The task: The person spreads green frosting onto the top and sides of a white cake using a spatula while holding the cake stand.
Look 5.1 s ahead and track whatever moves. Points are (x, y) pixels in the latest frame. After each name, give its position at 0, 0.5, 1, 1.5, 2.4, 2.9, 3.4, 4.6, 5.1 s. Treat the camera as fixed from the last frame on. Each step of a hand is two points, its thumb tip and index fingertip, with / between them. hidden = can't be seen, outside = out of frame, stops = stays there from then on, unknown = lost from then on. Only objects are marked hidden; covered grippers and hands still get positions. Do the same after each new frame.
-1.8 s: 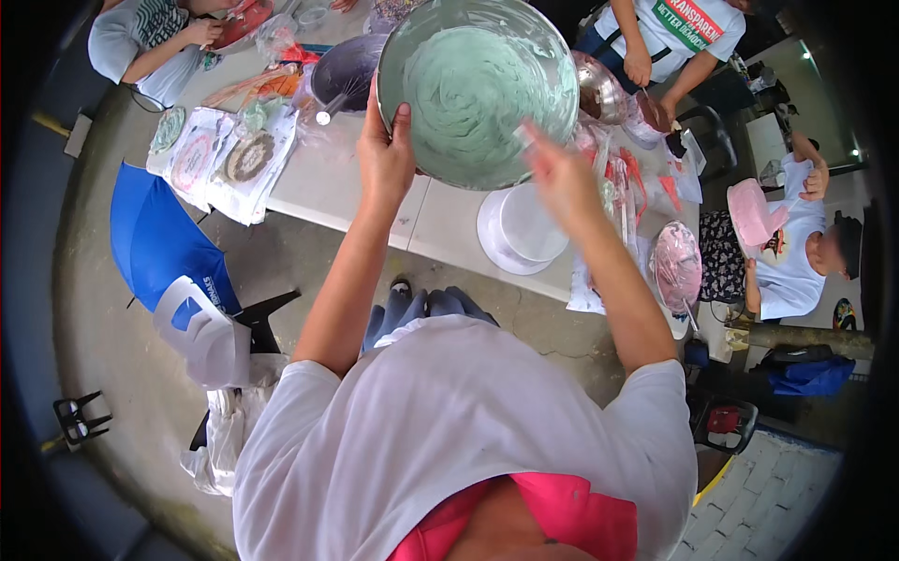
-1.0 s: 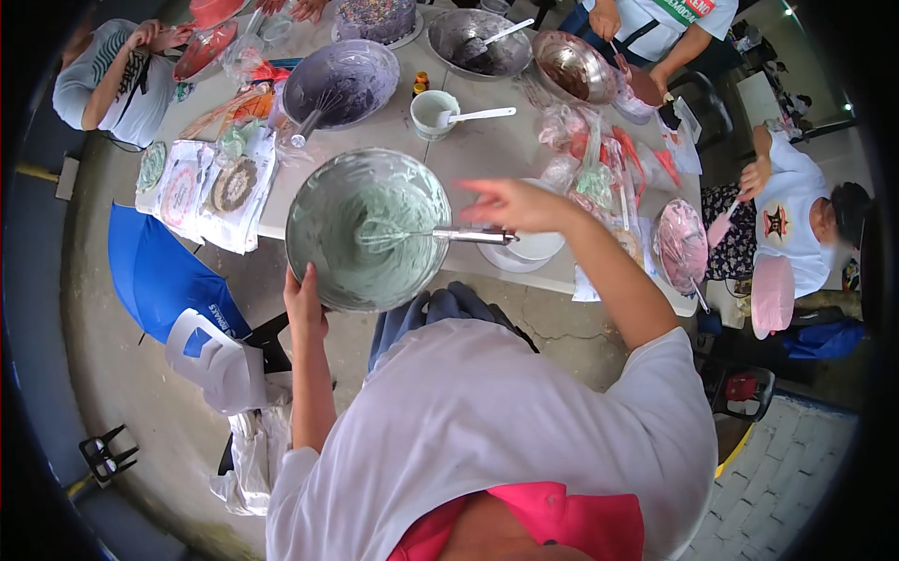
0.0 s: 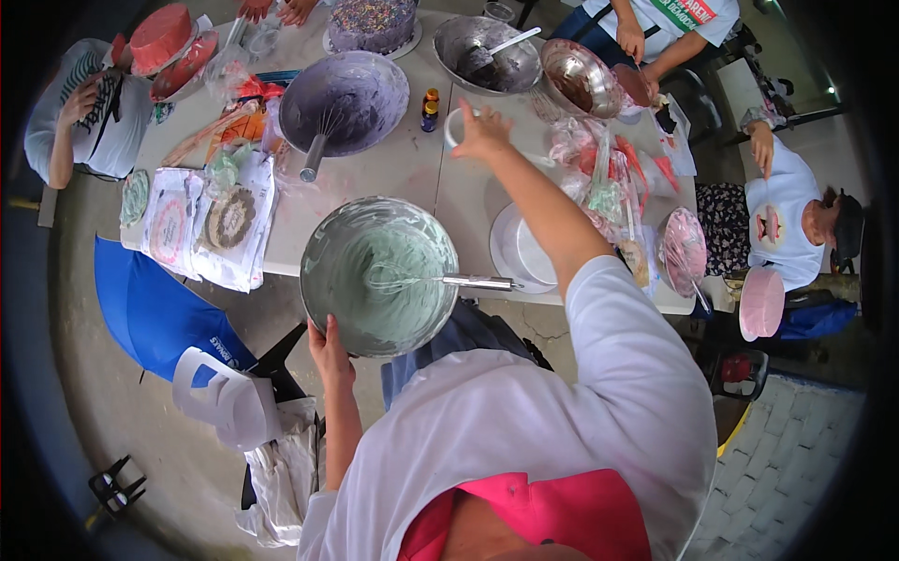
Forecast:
metal bowl of green frosting: (379, 276) (407, 193) (365, 129) (339, 132) (451, 118) (445, 147) stops
metal whisk with green frosting: (438, 280) (466, 189) (427, 109) (398, 108) (497, 127) (461, 98) (376, 159) (382, 155) (375, 167)
small white cup: (462, 129) (500, 110) (534, 110) stops
white spatula: (520, 119) (559, 124) (582, 84) (582, 84) (582, 84) (582, 84) (517, 118) (481, 155) (492, 155)
left hand: (331, 317)/(321, 303) (360, 231)/(352, 220) (324, 174)/(315, 165) (290, 189)/(283, 199) (399, 158)/(382, 141) (435, 120)/(420, 80) (371, 142)/(369, 137) (358, 136)/(364, 146) (339, 157)/(352, 172)
right hand: (458, 156)/(463, 101) (509, 143)/(482, 91) (552, 176)/(537, 136) (464, 219)/(468, 199) (536, 131)/(527, 126) (490, 110)/(477, 89) (527, 112)/(525, 111) (515, 174)/(511, 168) (526, 183)/(518, 172)

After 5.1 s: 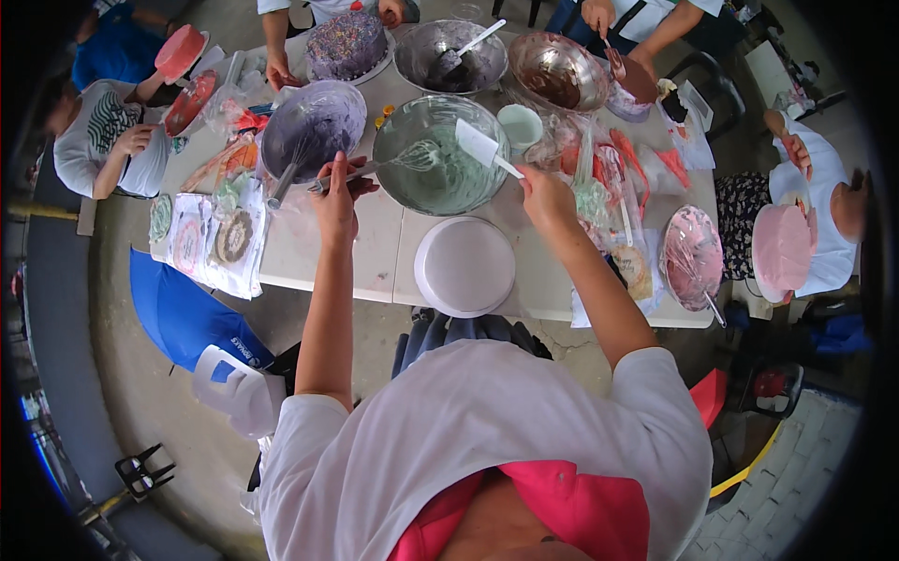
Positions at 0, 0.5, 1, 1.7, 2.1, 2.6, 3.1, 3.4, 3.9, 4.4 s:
metal bowl of green frosting: (441, 154) (441, 154) (441, 154) (455, 133) (457, 132) (457, 130) (460, 133) (466, 133) (387, 137) (338, 163)
metal whisk with green frosting: (375, 167) (388, 159) (442, 147) (510, 165) (507, 170) (507, 178) (519, 170) (518, 177) (451, 165) (396, 164)
left hand: (339, 157)/(353, 172) (363, 159)/(378, 168) (461, 184)/(462, 173) (408, 155)/(401, 147) (404, 156)/(404, 148) (404, 153)/(404, 144) (406, 156)/(405, 146) (410, 155)/(410, 144) (341, 176)/(341, 171) (307, 206)/(304, 200)
right hand: (526, 183)/(519, 172) (517, 180)/(507, 170) (480, 146)/(487, 146) (525, 196)/(536, 193) (526, 205)/(534, 198) (525, 207)/(534, 203) (533, 204)/(541, 198) (536, 206)/(544, 200) (471, 186)/(483, 180) (431, 185)/(441, 176)

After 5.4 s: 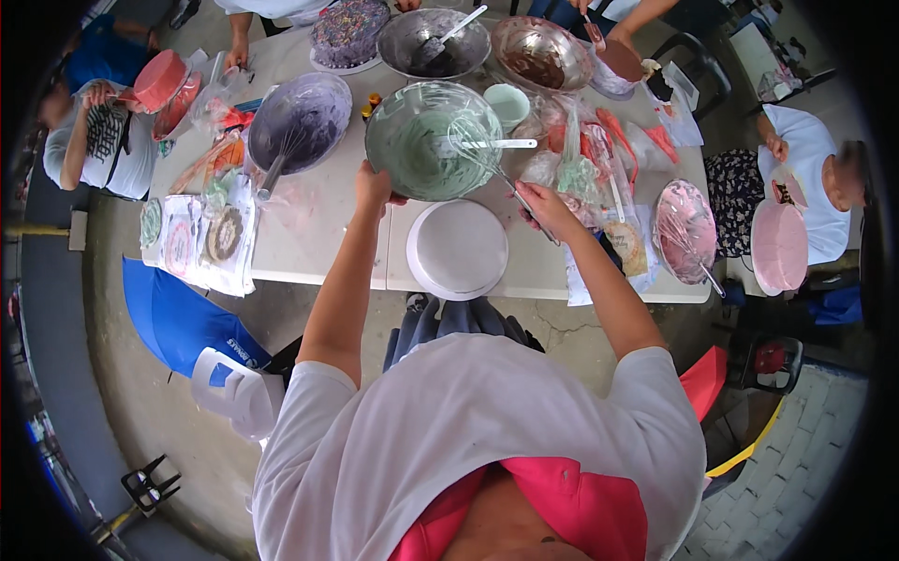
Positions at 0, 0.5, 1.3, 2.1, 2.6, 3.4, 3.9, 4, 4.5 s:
metal bowl of green frosting: (434, 142) (385, 146) (397, 142) (455, 131) (461, 132) (455, 114) stops
metal whisk with green frosting: (499, 173) (444, 170) (552, 165) (585, 189) stops
white spatula: (482, 144) (482, 144) (482, 144) (492, 122) (499, 98) (493, 152) (499, 134) (502, 132) (529, 161)
left hand: (385, 172)/(384, 163) (341, 191)/(338, 181) (352, 181)/(348, 170) (402, 155)/(398, 133) (405, 156)/(400, 128) (399, 133)/(395, 111) (409, 140)/(403, 120) (415, 137)/(403, 120) (400, 250)/(401, 250)
right hand: (513, 193)/(515, 202) (457, 194)/(473, 192) (543, 192)/(558, 177) (528, 128)/(524, 126) (547, 115)/(531, 101) (525, 159)/(514, 151) (536, 164)/(529, 157) (542, 165)/(535, 159) (547, 217)/(544, 201)

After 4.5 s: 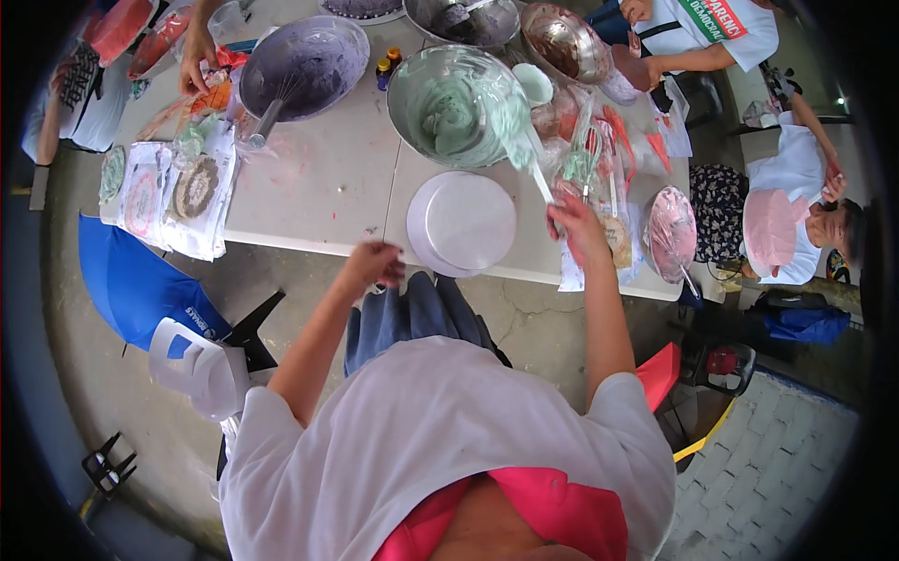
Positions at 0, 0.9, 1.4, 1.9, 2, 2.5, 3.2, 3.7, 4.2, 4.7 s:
white spatula: (528, 157) (487, 233) (501, 244) (513, 254) (513, 253) (516, 257) (555, 262) (566, 206) (506, 88) (471, 69)
left hand: (397, 249)/(399, 249) (433, 265)/(434, 263) (428, 259)/(436, 262) (430, 259)/(441, 263) (429, 261)/(435, 264) (434, 235)/(414, 240) (430, 229)/(411, 232) (433, 229)/(415, 234) (412, 180)/(395, 172) (417, 145)/(404, 141)
right hand: (547, 213)/(543, 198) (523, 274)/(521, 257) (530, 290)/(526, 271) (536, 295)/(533, 277) (538, 296)/(534, 278) (544, 297)/(539, 280) (590, 295)/(587, 279) (578, 255)/(568, 247) (549, 89)/(543, 90) (494, 50)/(494, 52)

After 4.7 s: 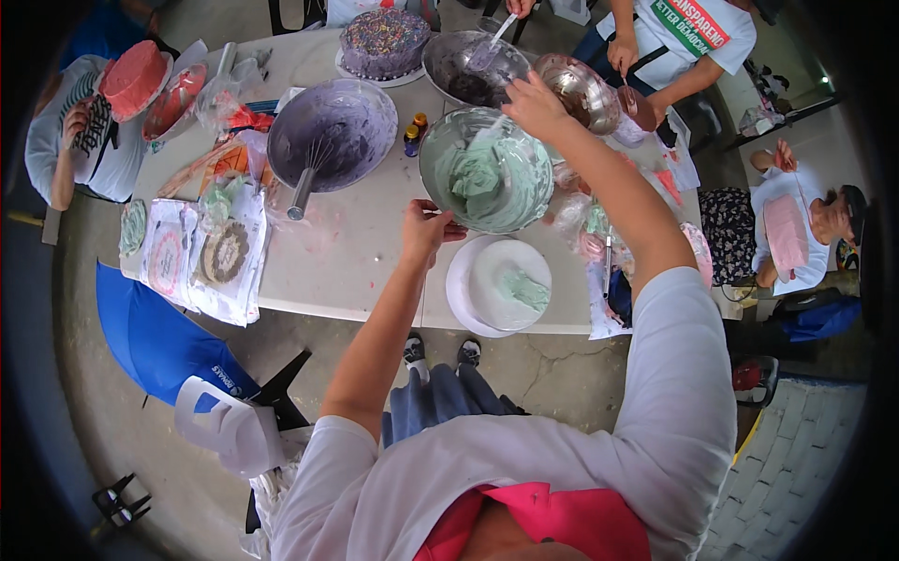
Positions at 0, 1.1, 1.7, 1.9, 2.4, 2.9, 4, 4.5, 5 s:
white spatula: (496, 132) (544, 210) (543, 294) (560, 296) (558, 287) (525, 308) (541, 303) (550, 316) (542, 318)
left hand: (451, 211)/(435, 206) (445, 247)/(426, 229) (477, 302)/(464, 306) (476, 301)/(464, 306) (477, 302)/(467, 303) (480, 301)/(471, 303) (447, 279)/(437, 261) (460, 311)/(447, 292) (466, 326)/(454, 286)
right hand: (515, 110)/(515, 112) (580, 252)/(575, 244) (578, 327)/(567, 308) (598, 326)/(585, 307) (576, 331)/(576, 315) (547, 342)/(544, 326) (567, 335)/(565, 319) (576, 345)/(575, 331) (563, 348)/(562, 332)

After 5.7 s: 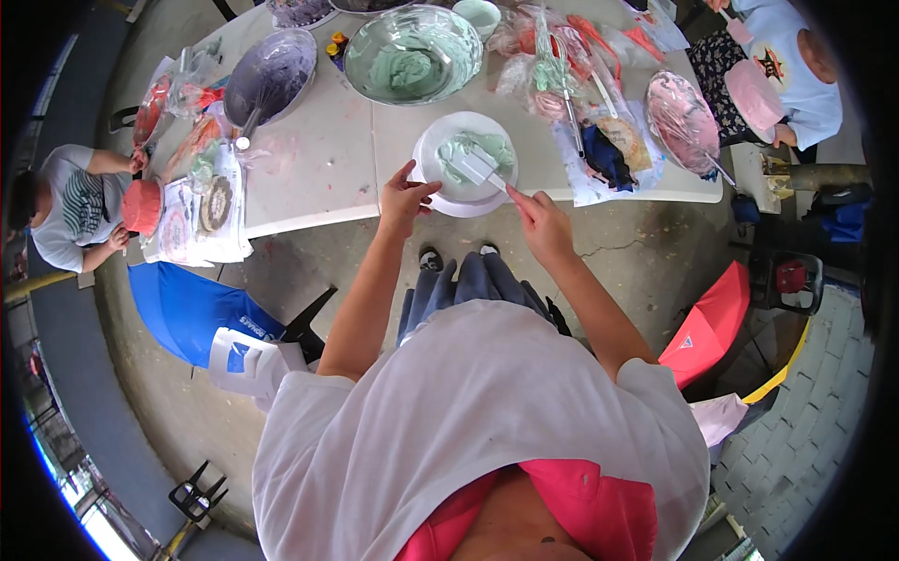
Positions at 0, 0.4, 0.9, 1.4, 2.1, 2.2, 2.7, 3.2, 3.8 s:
white spatula: (489, 175) (491, 178) (517, 179) (512, 161) (488, 181) (492, 182) (501, 182) (491, 145) (495, 159)
right hand: (525, 209)/(514, 190) (530, 209)/(519, 189) (543, 208)/(533, 189) (540, 196)/(529, 178) (525, 214)/(512, 195) (527, 213)/(514, 195) (529, 212)/(518, 194) (527, 177)/(513, 160) (528, 192)/(518, 174)

